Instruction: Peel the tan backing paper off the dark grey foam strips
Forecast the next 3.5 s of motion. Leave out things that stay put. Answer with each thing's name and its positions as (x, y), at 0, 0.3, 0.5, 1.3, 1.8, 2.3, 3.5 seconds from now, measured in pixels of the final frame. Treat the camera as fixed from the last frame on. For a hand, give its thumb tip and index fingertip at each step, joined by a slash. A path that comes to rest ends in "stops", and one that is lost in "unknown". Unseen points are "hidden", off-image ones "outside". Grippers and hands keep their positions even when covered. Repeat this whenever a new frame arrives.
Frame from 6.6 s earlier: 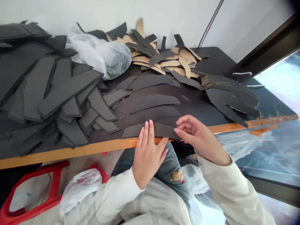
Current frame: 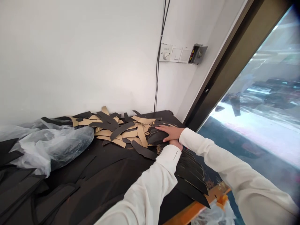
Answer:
right hand: (164, 141)/(156, 127) (164, 138)/(155, 128) (162, 139)/(157, 130) outside outside outside outside

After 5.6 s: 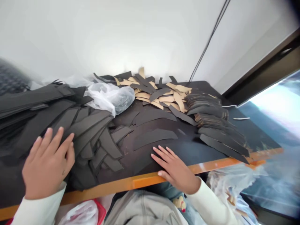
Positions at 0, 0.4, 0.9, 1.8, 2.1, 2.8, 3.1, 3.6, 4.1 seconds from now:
thin dark grey foam strip: (223, 148) (221, 146) (195, 159) (166, 159) (165, 159) (166, 153) (166, 153) (178, 162) (171, 175)
tan backing paper: hidden hidden hidden hidden hidden hidden (154, 171) (152, 162) (150, 167)
left hand: (76, 146)/(78, 132) (125, 164)/(132, 156) (174, 176)/(175, 170) (161, 171)/(157, 173) (161, 171)/(156, 175) (158, 167)/(154, 171) (157, 167)/(154, 172) (138, 160)/(136, 165) (151, 198)/(160, 190)
right hand: (156, 174)/(149, 156) (203, 143)/(207, 137) (189, 174)/(182, 169) (158, 177)/(160, 172) (156, 179)/(159, 173) (157, 176)/(157, 171) (158, 174)/(157, 173) (194, 165)/(191, 162) (189, 186)/(187, 183)

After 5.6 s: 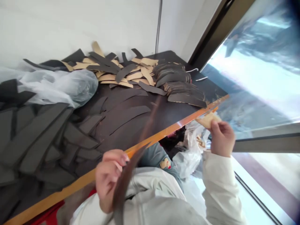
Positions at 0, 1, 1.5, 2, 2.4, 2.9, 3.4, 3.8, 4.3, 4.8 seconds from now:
thin dark grey foam strip: (124, 178) (134, 132) (129, 128) (128, 129) (130, 130) (130, 130) (130, 130) (131, 131) (131, 131) (128, 133)
left hand: (123, 175)/(118, 175) (122, 149)/(113, 142) (120, 138)/(114, 137) (120, 136)/(118, 138) (123, 134)/(121, 134) (123, 135)/(122, 135) (124, 135)/(123, 136) (124, 135)/(123, 135) (124, 135)/(123, 136) (116, 140)/(112, 144)
right hand: (214, 121)/(216, 125) (146, 132)/(149, 126) (134, 122)/(135, 117) (134, 120)/(135, 115) (135, 123)/(136, 120) (136, 123)/(135, 124) (135, 122)/(135, 124) (136, 122)/(136, 124) (136, 123)/(132, 125) (136, 123)/(132, 126)

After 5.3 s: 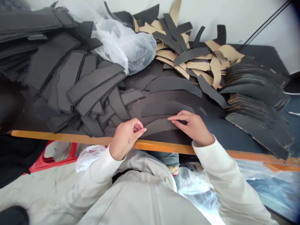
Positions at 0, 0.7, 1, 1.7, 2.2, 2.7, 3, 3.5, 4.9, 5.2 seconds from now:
thin dark grey foam strip: (159, 126) (168, 125) (167, 127) (170, 128) (169, 128) (165, 128) (168, 134) (161, 140) hidden hidden
curved dark grey foam piece: (159, 128) (168, 127) (167, 128) (168, 129) (166, 129) (164, 129) (167, 135) (161, 140) hidden hidden
dark grey foam strip with tan backing: (212, 92) (212, 92) (212, 92) (212, 92) (212, 92) (212, 92) (212, 92) (212, 92) (210, 91) (182, 119)
left hand: (146, 129)/(143, 131) (168, 140)/(165, 120) (168, 150)/(164, 121) (181, 150)/(180, 123) (182, 149)/(182, 124) (182, 149)/(188, 131) (172, 143)/(175, 121) (144, 148)/(152, 137) (136, 124)/(145, 120) (153, 112)/(157, 111)
right hand: (173, 120)/(167, 119) (173, 120)/(168, 119) (200, 118)/(202, 110) (188, 128)/(189, 134) (187, 129)/(190, 135) (205, 131)/(200, 136) (173, 144)/(177, 126) (179, 122)/(174, 110) (215, 102)/(217, 97) (204, 137)/(204, 130)

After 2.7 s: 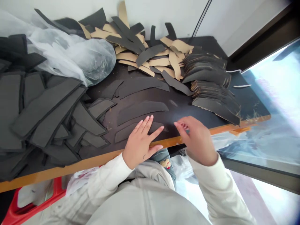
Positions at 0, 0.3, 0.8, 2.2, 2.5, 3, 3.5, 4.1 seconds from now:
thin dark grey foam strip: (143, 130) (146, 136) (141, 144) hidden hidden hidden hidden hidden
curved dark grey foam piece: (143, 131) (146, 137) (142, 145) hidden hidden hidden hidden hidden
dark grey foam strip with tan backing: (177, 84) (177, 84) (177, 84) (174, 85) (153, 119) (140, 141) (136, 134) (138, 132)
left hand: (162, 146)/(163, 127) (150, 144)/(147, 122) (128, 158)/(131, 144) (105, 140)/(113, 133) (113, 125)/(122, 120) (116, 138)/(116, 140) (114, 142)/(117, 149) (118, 143)/(121, 149)
right hand: (175, 124)/(174, 128) (153, 143)/(152, 125) (152, 122)/(145, 111) (180, 93)/(180, 89) (173, 131)/(172, 124) (154, 146)/(155, 136) (116, 154)/(124, 157) (123, 150)/(130, 160)

